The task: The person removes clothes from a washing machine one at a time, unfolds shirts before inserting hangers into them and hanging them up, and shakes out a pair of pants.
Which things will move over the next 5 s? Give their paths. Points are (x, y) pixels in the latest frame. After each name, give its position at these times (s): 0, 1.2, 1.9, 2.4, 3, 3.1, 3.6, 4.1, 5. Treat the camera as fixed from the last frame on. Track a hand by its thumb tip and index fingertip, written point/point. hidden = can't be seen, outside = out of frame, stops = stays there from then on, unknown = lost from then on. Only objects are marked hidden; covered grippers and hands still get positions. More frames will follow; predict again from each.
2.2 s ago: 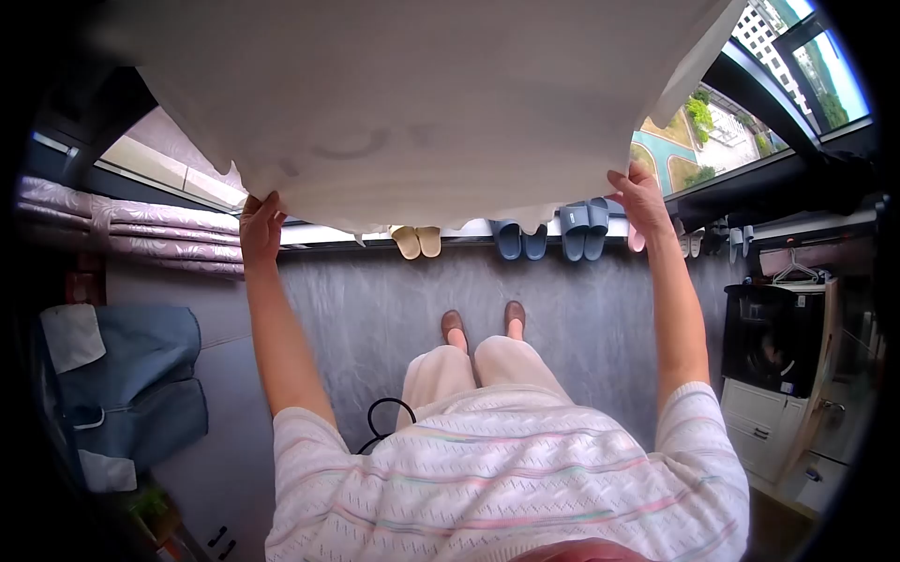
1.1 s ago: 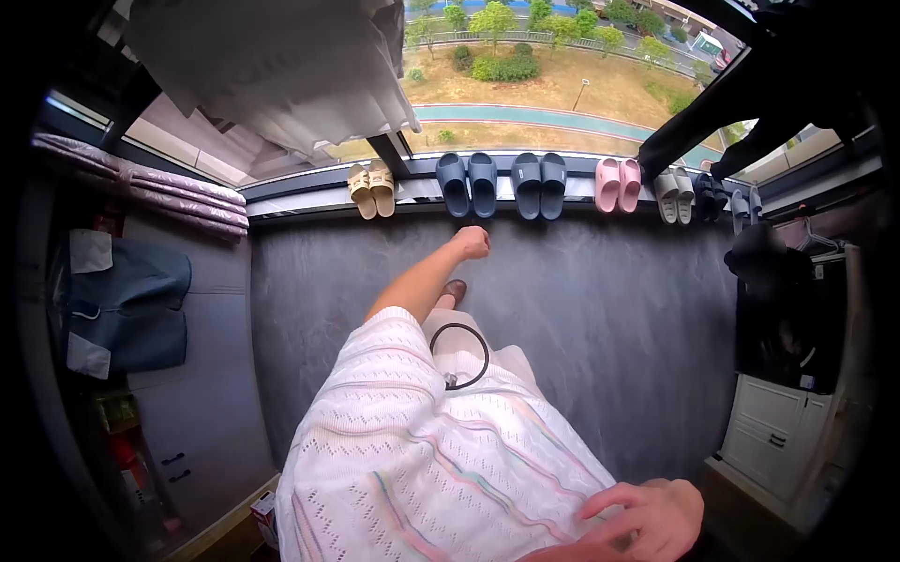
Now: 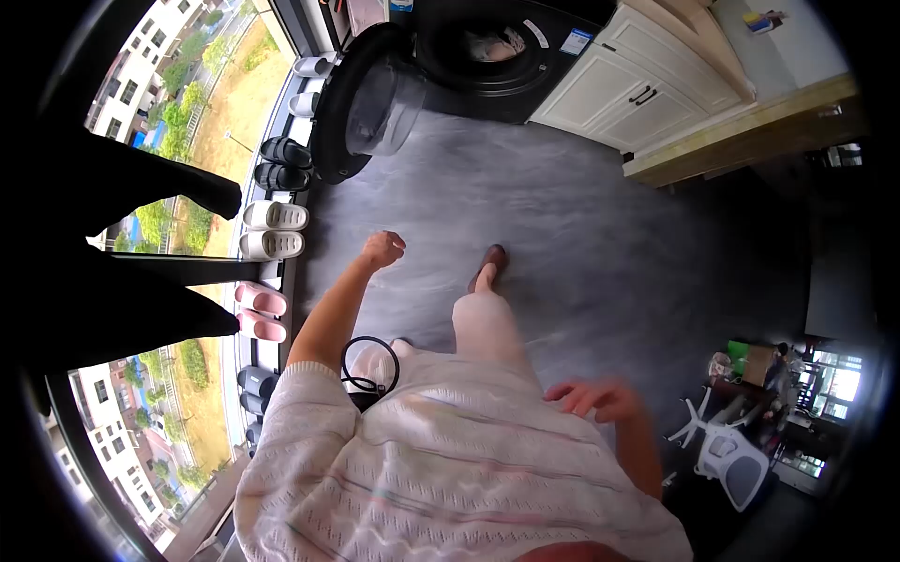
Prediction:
white T-shirt with black print: (485, 46) (485, 46) (485, 46) (476, 48) (478, 52) (481, 55) (486, 42) (510, 41) (706, 237)
left hand: (398, 254)/(401, 249) (481, 213)/(477, 213) (480, 205)/(476, 205) (468, 206)/(464, 204) (468, 206)/(466, 206) (469, 207)/(466, 209) (489, 122)/(462, 102) outside (637, 137)/(644, 137)
right hand: (596, 424)/(579, 415) (507, 58)/(506, 50) (506, 37)/(508, 31) (479, 53)/(472, 34) (489, 67)/(491, 67) (498, 62)/(499, 63) (519, 15)/(515, 18) (657, 19)/(656, 19) (796, 233)/(793, 226)

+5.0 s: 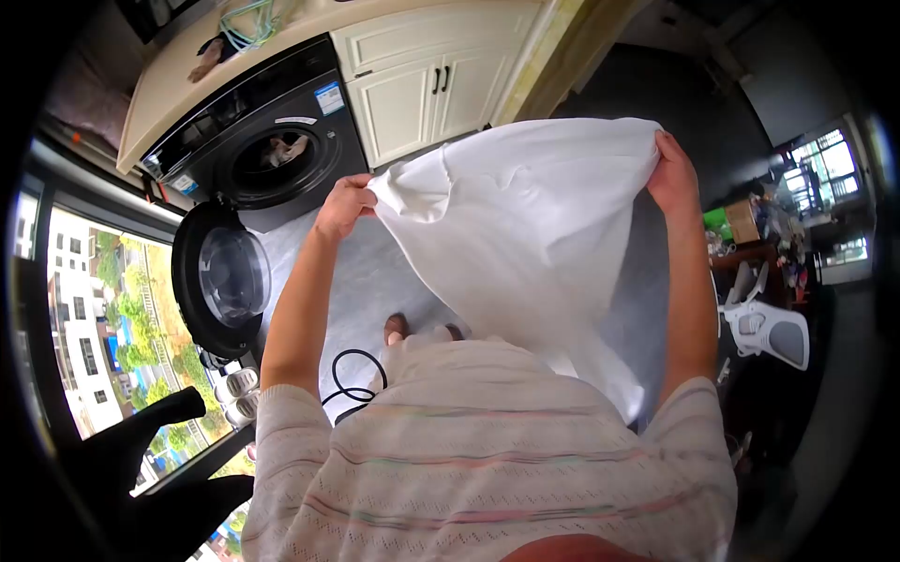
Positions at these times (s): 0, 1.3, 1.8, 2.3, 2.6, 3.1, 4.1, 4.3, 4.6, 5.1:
white T-shirt with black print: (527, 232) (498, 283) (502, 188) (492, 241) (436, 225) (482, 216) (473, 241) (463, 190) (434, 191) (438, 151)
left hand: (376, 198)/(385, 190) (653, 464)/(693, 449) (496, 200)/(506, 182) (465, 221)/(465, 208) (320, 166)/(324, 159) (344, 144)/(346, 145) (622, 377)/(609, 378) (533, 229)/(529, 227) (327, 93)/(332, 97) (342, 28)/(354, 26)
right hand: (659, 132)/(649, 127) (445, 158)/(434, 156) (446, 134)/(435, 130) (450, 131)/(438, 126) (502, 199)/(488, 194) (666, 245)/(658, 239) (408, 113)/(389, 115) (413, 119)/(403, 111) (499, 185)/(478, 184) (674, 170)/(670, 177)

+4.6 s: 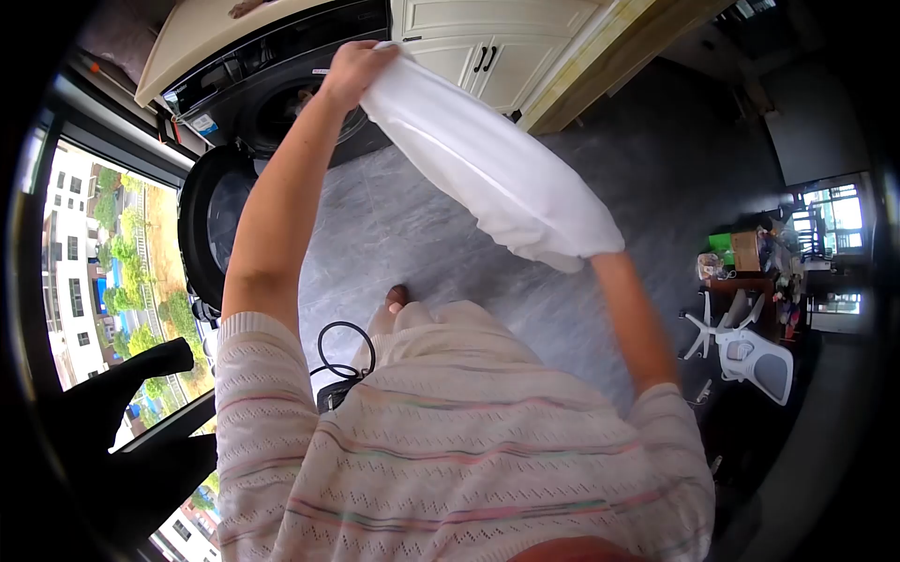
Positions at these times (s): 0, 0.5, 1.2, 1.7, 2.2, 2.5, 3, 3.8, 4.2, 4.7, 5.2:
white T-shirt with black print: (492, 169) (503, 130) (585, 154) (620, 116) (546, 199) (510, 206) (544, 209) (527, 212) (523, 184) (596, 107) (491, 293)
left hand: (396, 48)/(398, 53) outside (472, 186)/(466, 167) (527, 178)/(525, 130) (577, 128)/(584, 143) (562, 126)/(562, 138) (546, 189)/(539, 167) (518, 169)/(527, 151) (473, 148)/(476, 146) outside (430, 263)/(433, 257)
right hand: (563, 176)/(539, 170) (709, 194)/(704, 199) (723, 104)/(708, 89) (794, 70)/(769, 41) (602, 204)/(619, 175) (571, 190)/(577, 178) (582, 143)/(565, 139) (615, 172)/(606, 159) (634, 166)/(629, 159) (775, 64)/(768, 61) (585, 267)/(579, 271)

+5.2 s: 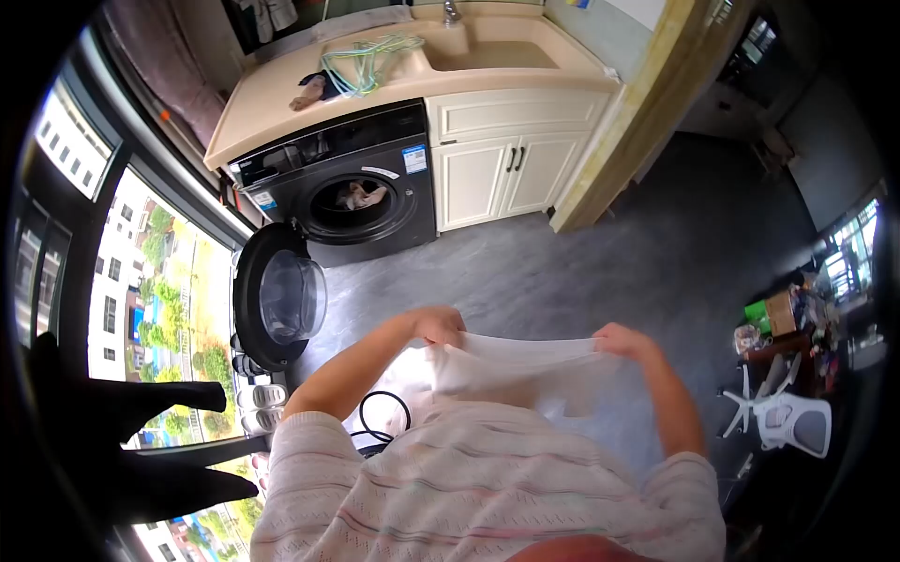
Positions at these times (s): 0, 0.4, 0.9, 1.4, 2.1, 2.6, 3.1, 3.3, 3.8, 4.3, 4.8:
white T-shirt with black print: (506, 372) (450, 342) (340, 248) (328, 236) (314, 218) (424, 196) (463, 208) (457, 209) (439, 199) (438, 217) (445, 227)
mint green clothes hanger: hidden hidden hidden (356, 59) (439, 133) (502, 130) (486, 130) (508, 142) (463, 150) (519, 144) (495, 156)
left hand: (453, 343)/(457, 340) (409, 336)/(425, 331) (368, 266)/(378, 269) (325, 244)/(326, 249) (315, 199)/(324, 201) (431, 149)/(434, 156) (366, 120)/(379, 112) (353, 128)/(360, 122) (407, 150)/(411, 142) (347, 210)/(354, 183) (408, 184)/(407, 177)
right hand: (594, 347)/(590, 352) (550, 303)/(542, 305) (370, 102)/(378, 110) (357, 65)/(362, 67) (460, 95)/(452, 106) (559, 90)/(559, 122) (554, 129)/(544, 140) (555, 135)/(558, 143) (462, 133)/(492, 147) (525, 127)/(543, 152) (490, 144)/(513, 167)

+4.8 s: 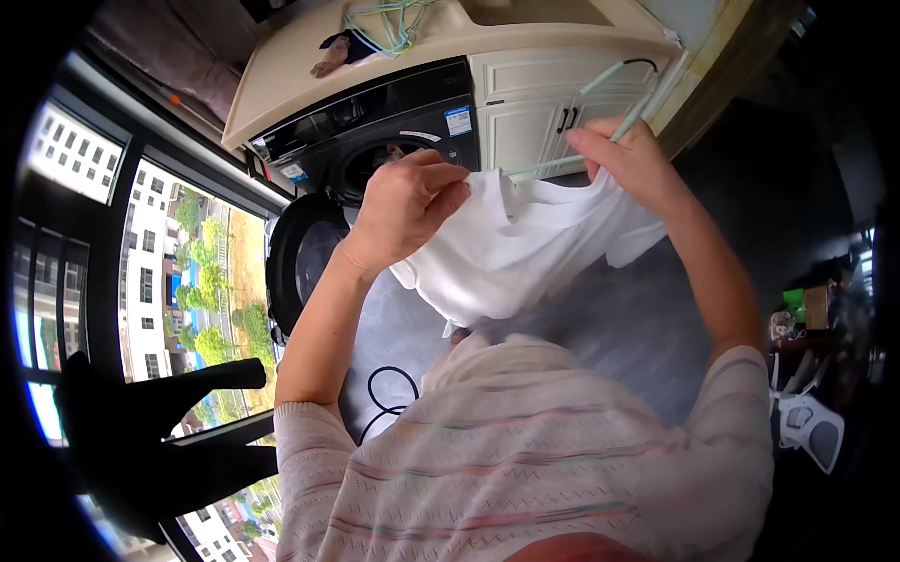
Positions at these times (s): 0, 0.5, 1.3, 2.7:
white T-shirt with black print: (513, 246) (527, 204) (514, 226) (450, 224)
mint green clothes hanger: (577, 157) (507, 101) (444, 97) (517, 80)
left hand: (465, 189)/(464, 178) (391, 155)/(387, 152) (340, 182)/(339, 179) (393, 166)/(388, 133)
right hand: (572, 141)/(597, 173) (659, 168)/(646, 182) (667, 190)/(658, 181) (489, 56)/(496, 80)

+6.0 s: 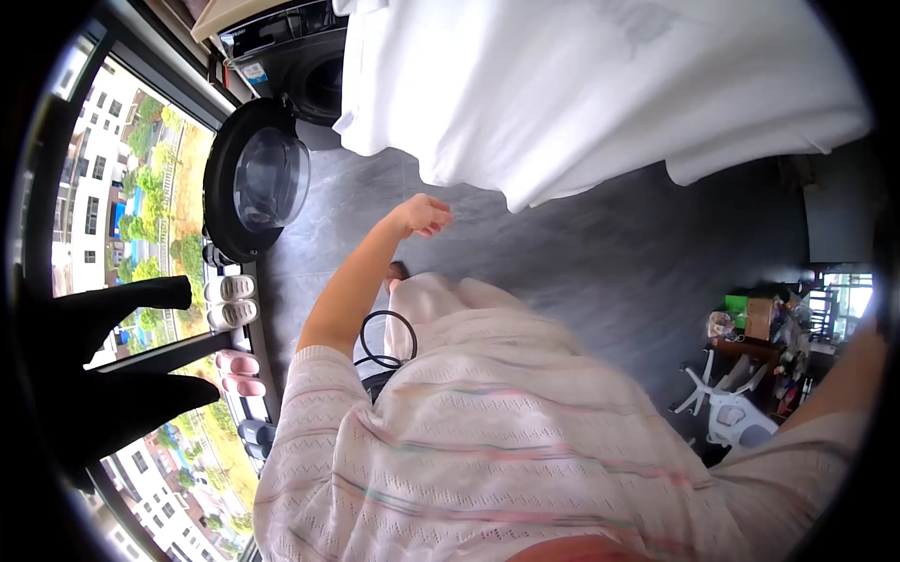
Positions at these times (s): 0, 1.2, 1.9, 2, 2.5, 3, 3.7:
white T-shirt with black print: hidden (675, 134) (697, 119) (696, 120) (704, 122) (715, 86) (693, 51)

